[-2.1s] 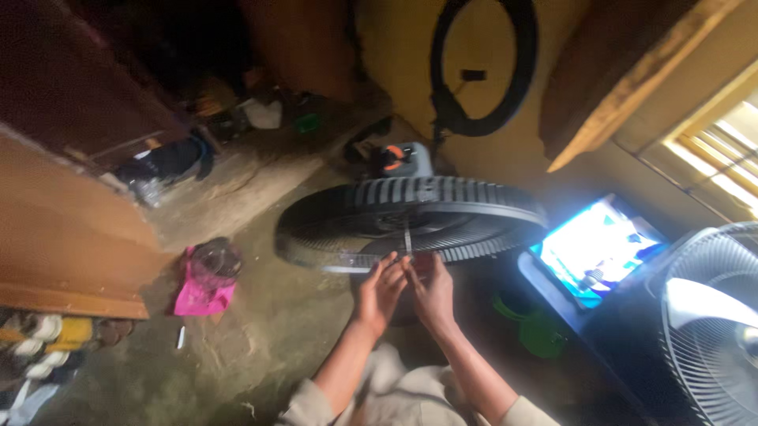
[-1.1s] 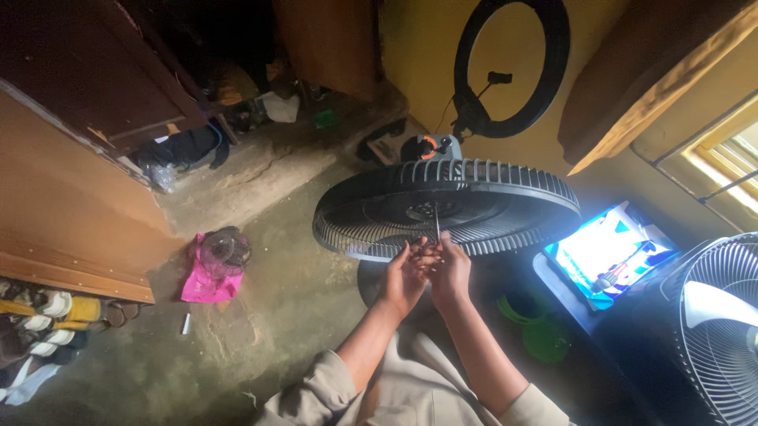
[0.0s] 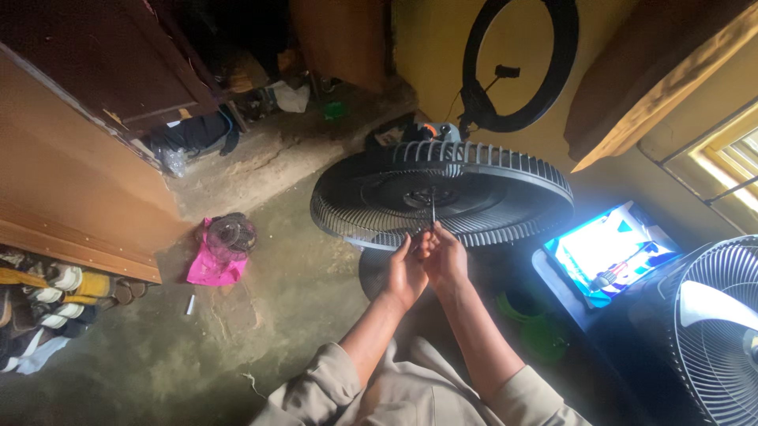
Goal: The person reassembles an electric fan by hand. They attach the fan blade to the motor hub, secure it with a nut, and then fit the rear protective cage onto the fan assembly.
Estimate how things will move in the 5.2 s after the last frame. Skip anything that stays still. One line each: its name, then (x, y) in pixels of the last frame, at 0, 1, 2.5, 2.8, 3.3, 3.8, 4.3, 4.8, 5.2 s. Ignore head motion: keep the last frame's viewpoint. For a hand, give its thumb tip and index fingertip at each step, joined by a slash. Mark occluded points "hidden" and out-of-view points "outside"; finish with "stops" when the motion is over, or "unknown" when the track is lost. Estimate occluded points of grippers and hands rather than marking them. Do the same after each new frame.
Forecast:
left hand: (407, 236)/(423, 235) (402, 229)/(424, 224) (400, 229)/(422, 225) (400, 231)/(421, 228) (395, 236)/(418, 233) (390, 236)/(414, 233) (397, 239)/(418, 236) (402, 236)/(422, 234) (409, 242)/(426, 242)

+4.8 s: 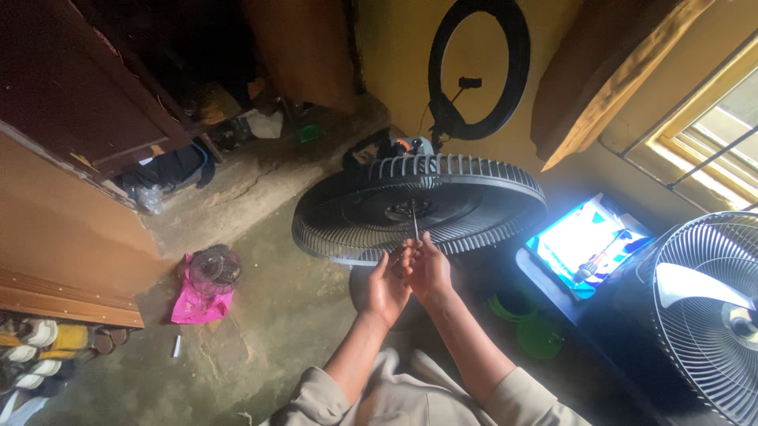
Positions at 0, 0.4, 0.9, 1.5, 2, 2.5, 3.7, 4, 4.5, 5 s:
grey three-blade fan propeller: (740, 324) (740, 324) (740, 324) outside outside outside (414, 245) (415, 238) stops
left hand: (383, 251)/(402, 247) (391, 256)/(408, 254) (512, 288)/(539, 300) (515, 324)/(532, 325) (544, 315)/(560, 308) (599, 343)/(620, 310) (406, 266)/(403, 244) (404, 263)/(402, 236) (403, 257)/(400, 238) (406, 259)/(406, 233)
right hand: (427, 235)/(411, 245) (421, 245)/(411, 251) (522, 309)/(515, 312) (720, 311)/outside outside (716, 406)/(734, 338) (428, 262)/(430, 241) (424, 257)/(429, 237) (424, 254)/(428, 241) (427, 251)/(432, 229)

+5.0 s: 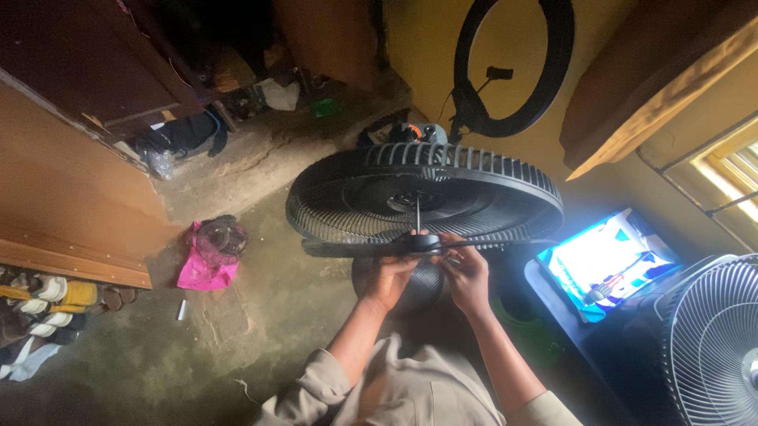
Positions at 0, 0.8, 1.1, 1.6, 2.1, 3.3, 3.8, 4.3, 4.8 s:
grey three-blade fan propeller: (422, 244) (407, 258) (401, 259) (407, 251) (409, 242) (424, 232) (421, 230) (416, 217) (416, 229)
left hand: (412, 263)/(414, 236) (398, 237)/(412, 236) (400, 238)/(411, 235) (400, 221)/(413, 232) (402, 217)/(415, 224) (411, 245)/(426, 251) (400, 239)/(422, 245) (403, 238)/(414, 229) (422, 264)/(426, 274)
right hand: (434, 258)/(441, 236) (431, 267)/(427, 251) (419, 271)/(419, 251) (429, 258)/(423, 239) (419, 252)/(424, 232) (433, 223)/(428, 216) (442, 224)/(447, 218) (417, 256)/(392, 215) (427, 345)/(420, 338)

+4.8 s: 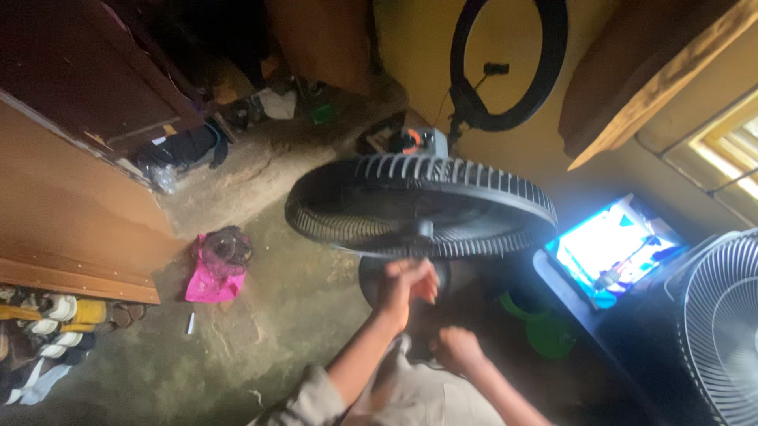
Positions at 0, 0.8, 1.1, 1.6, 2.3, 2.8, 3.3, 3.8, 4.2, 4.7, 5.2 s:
left hand: (424, 265)/(429, 275) (415, 287)/(424, 291) (416, 296)/(425, 301) (420, 310)/(428, 317) (425, 336)/(429, 342) (423, 326)/(428, 331) (441, 325)/(445, 331) (453, 325)/(456, 331) (440, 319)/(445, 323) (425, 320)/(430, 325) (428, 320)/(433, 325)
right hand: (434, 346)/(427, 339) (432, 347)/(424, 337) (430, 345)/(426, 340) (431, 351)/(428, 349) (429, 358)/(427, 352) (434, 355)/(430, 348) (452, 351)/(446, 342) (461, 348)/(456, 340) (452, 342)/(446, 334) (436, 343)/(432, 335) (439, 343)/(434, 335)

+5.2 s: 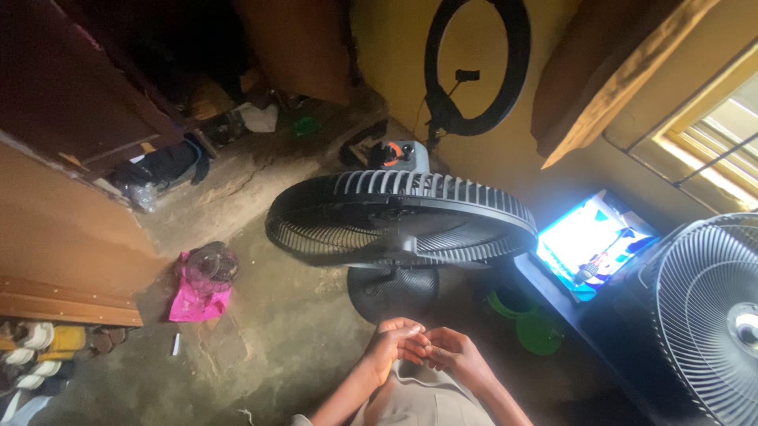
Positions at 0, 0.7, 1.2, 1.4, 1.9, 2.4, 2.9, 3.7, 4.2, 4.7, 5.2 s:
small black blade nut: (750, 333) (750, 333) hidden hidden hidden (457, 325) (429, 306) (433, 314) (431, 313) (410, 289) (397, 273)
left hand: (415, 327)/(420, 331) (436, 341)/(435, 324) (440, 343)/(441, 334) (430, 341)/(430, 334) (414, 335)/(416, 332) (411, 317)/(418, 313) (394, 290)/(409, 282) (396, 279)/(410, 270) (396, 281)/(409, 271) (387, 280)/(392, 273) (381, 289)/(388, 285)
right hand: (427, 350)/(422, 341) (678, 307)/(680, 299) (741, 321)/(749, 306) (741, 316)/outside (724, 332)/(703, 341) (464, 324)/(459, 319) (431, 310)/(430, 300) (436, 317)/(434, 309) (433, 318)/(432, 308) (416, 292)/(421, 285) (405, 275)/(406, 273)

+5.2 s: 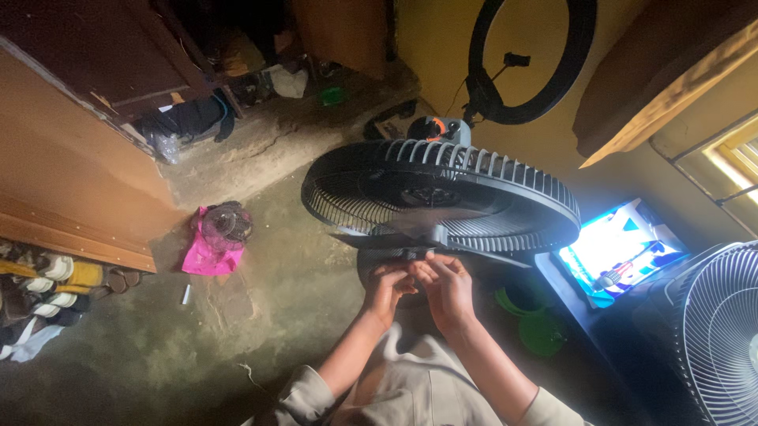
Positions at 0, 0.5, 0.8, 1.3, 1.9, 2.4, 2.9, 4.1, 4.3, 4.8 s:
grey three-blade fan propeller: (430, 235) (430, 235) (430, 235) (430, 235) (440, 223) (441, 223) (442, 216) stops
small black blade nut: (426, 254) (426, 250) (429, 249) (432, 242) (438, 238) (449, 255) (443, 230) stops
left hand: (404, 269)/(411, 265) (406, 271)/(411, 266) (409, 269)/(417, 263) (408, 263)/(416, 254) (407, 246)/(412, 240) (426, 228)/(427, 229) (427, 221)/(427, 216) (430, 220)/(424, 222) (428, 221)/(424, 219) (432, 220)/(427, 227)
right hand: (432, 257)/(434, 255) (436, 250)/(435, 257) (441, 248)/(439, 255) (445, 241)/(440, 246) (449, 240)/(448, 244) (446, 259)/(461, 241) (434, 237)/(449, 234) (441, 233)/(448, 234) (444, 227)/(449, 231) (428, 229)/(448, 231)

